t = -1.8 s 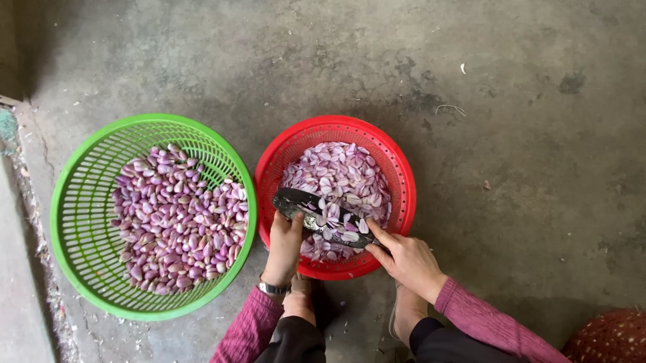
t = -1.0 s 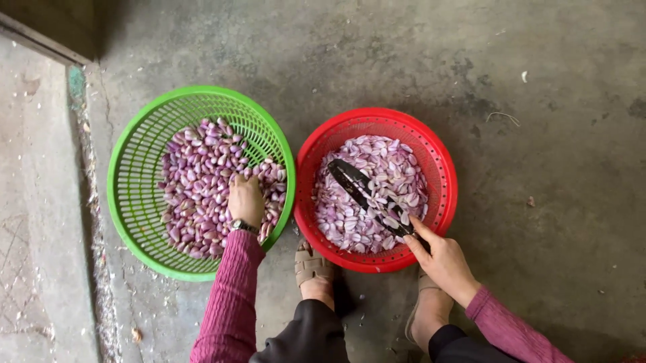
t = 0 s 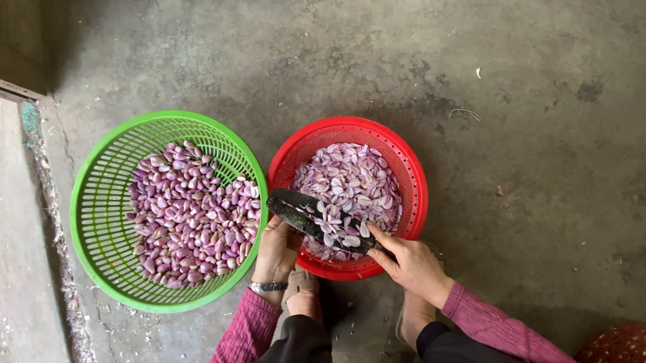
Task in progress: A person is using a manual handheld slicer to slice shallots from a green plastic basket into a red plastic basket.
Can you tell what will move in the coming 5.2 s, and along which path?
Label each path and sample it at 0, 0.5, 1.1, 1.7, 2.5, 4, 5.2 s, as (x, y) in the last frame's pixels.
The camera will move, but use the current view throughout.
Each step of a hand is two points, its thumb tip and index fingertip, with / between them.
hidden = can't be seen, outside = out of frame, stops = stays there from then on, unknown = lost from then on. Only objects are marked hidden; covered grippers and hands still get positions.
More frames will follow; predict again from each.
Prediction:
black handheld slicer: (323, 221) (329, 211) (335, 216) (336, 220) (345, 206) (329, 207) (335, 216)
left hand: (298, 213)/(295, 210) (308, 215)/(312, 209) (306, 205)/(306, 196) (307, 213)/(307, 206) (252, 197)/(254, 188) (316, 223)/(318, 223) (305, 210)/(307, 211)
right hand: (373, 253)/(367, 225) (377, 245)/(373, 218) (377, 249)/(373, 221) (378, 251)/(374, 223) (384, 242)/(385, 218) (376, 245)/(370, 219) (377, 248)/(373, 220)

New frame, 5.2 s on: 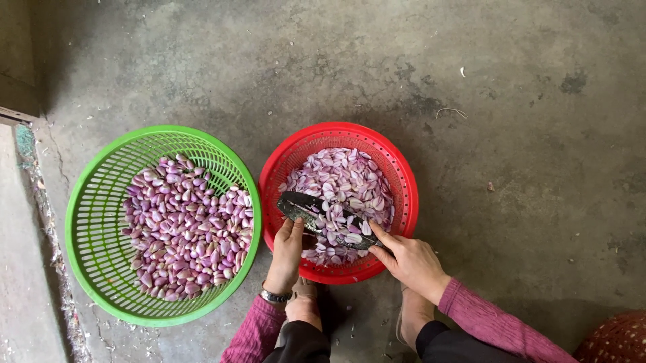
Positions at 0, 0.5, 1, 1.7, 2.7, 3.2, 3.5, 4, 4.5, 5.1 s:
black handheld slicer: (330, 221) (331, 222) (330, 222) (330, 222) (329, 226) (340, 217) (342, 210) stops
left hand: (300, 216)/(302, 217) (301, 226)/(292, 218) (306, 221)/(301, 211) (309, 224)/(293, 219) (299, 221)/(287, 209) (299, 230)/(296, 215) (305, 241)/(313, 225) (306, 244)/(316, 231) (303, 245)/(315, 231) (264, 244)/(272, 238)
right hand: (372, 250)/(367, 222) (374, 250)/(367, 223) (374, 252)/(367, 223) (372, 251)/(366, 223) (371, 254)/(364, 224) (380, 253)/(377, 223) (346, 344)/(320, 339) (411, 257)/(424, 243) (417, 270)/(430, 254) (366, 273)/(371, 265)

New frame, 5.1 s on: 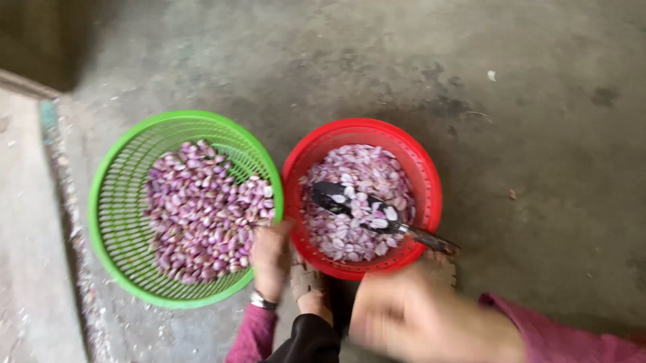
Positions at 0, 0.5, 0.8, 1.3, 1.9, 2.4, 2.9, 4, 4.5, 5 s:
black handheld slicer: (360, 208) (357, 207) (353, 207) (344, 218) (346, 221) (356, 207) (352, 216) (365, 206) (355, 209) (341, 205)
left hand: (279, 236)/(289, 230) (227, 214)/(221, 209) (230, 221)/(224, 211) (314, 212)/(313, 209) (317, 216)/(317, 208) (329, 227)/(331, 218) (317, 204)/(321, 193) (284, 201)/(289, 193) (253, 193)/(250, 184) (321, 222)/(324, 219)
right hand: (383, 272)/(388, 264) (403, 248)/(412, 232) (392, 244)/(399, 237) (389, 255)/(393, 243) (391, 255)/(398, 247) (397, 247)/(399, 241) (394, 250)/(404, 246) (401, 245)/(405, 237) (395, 248)/(396, 239) (388, 246)/(389, 232)

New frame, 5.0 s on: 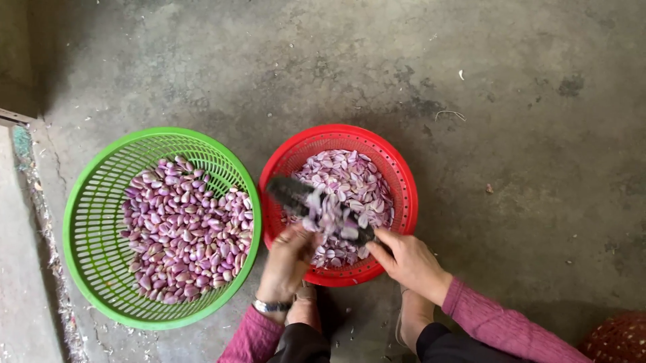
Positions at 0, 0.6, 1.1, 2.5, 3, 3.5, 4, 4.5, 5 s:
black handheld slicer: (322, 211) (327, 216) (330, 221) (334, 210) (311, 219) (321, 215) (326, 214) (327, 222) (327, 226)
left hand: (303, 230)/(306, 226) (299, 221)/(304, 224) (296, 209)/(300, 205) (237, 193)/(234, 191) (287, 221)/(285, 219) (298, 220)/(301, 218) (290, 214)/(300, 213) (290, 211)/(295, 208) (294, 213)/(296, 205)

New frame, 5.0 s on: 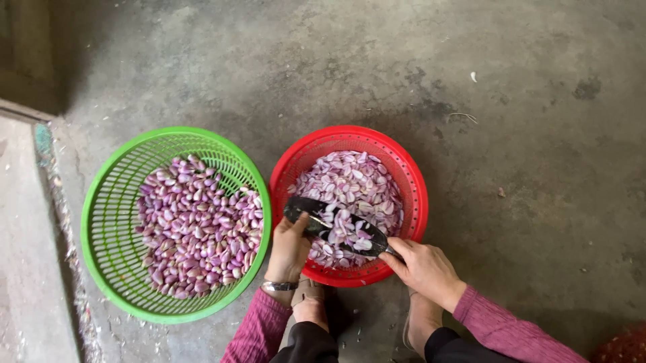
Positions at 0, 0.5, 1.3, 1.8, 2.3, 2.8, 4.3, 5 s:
black handheld slicer: (337, 227) (353, 206) (323, 218) (334, 207) (335, 221) (339, 215) (352, 214) (339, 219)
left hand: (305, 213)/(306, 205) (248, 199)/(256, 188) (296, 224)/(299, 219) (315, 230)/(317, 223) (310, 229)/(314, 220) (308, 211)/(307, 203) (306, 226)/(308, 208) (264, 215)/(264, 206)
right hand: (383, 256)/(389, 244) (393, 245)/(397, 234) (374, 253)/(377, 234) (378, 247)/(380, 234) (383, 253)/(382, 239) (382, 249)/(387, 239) (390, 253)/(394, 268) (383, 257)/(383, 245)

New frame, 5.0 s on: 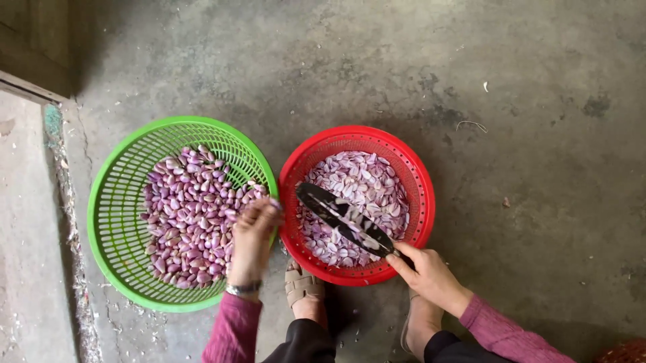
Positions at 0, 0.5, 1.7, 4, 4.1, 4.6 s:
peeled purple shallot: (275, 205) (331, 227) hidden hidden hidden hidden
left hand: (273, 209)/(273, 201) (325, 229)/(325, 228) (298, 206)/(292, 204) (251, 223)/(248, 209) (253, 222)/(249, 214) (286, 217)/(289, 207)
right hand: (388, 259)/(388, 247) (384, 253)/(386, 241) (372, 259)/(385, 259) (397, 247)/(403, 249) (390, 246)/(397, 250) (386, 260)/(384, 246)

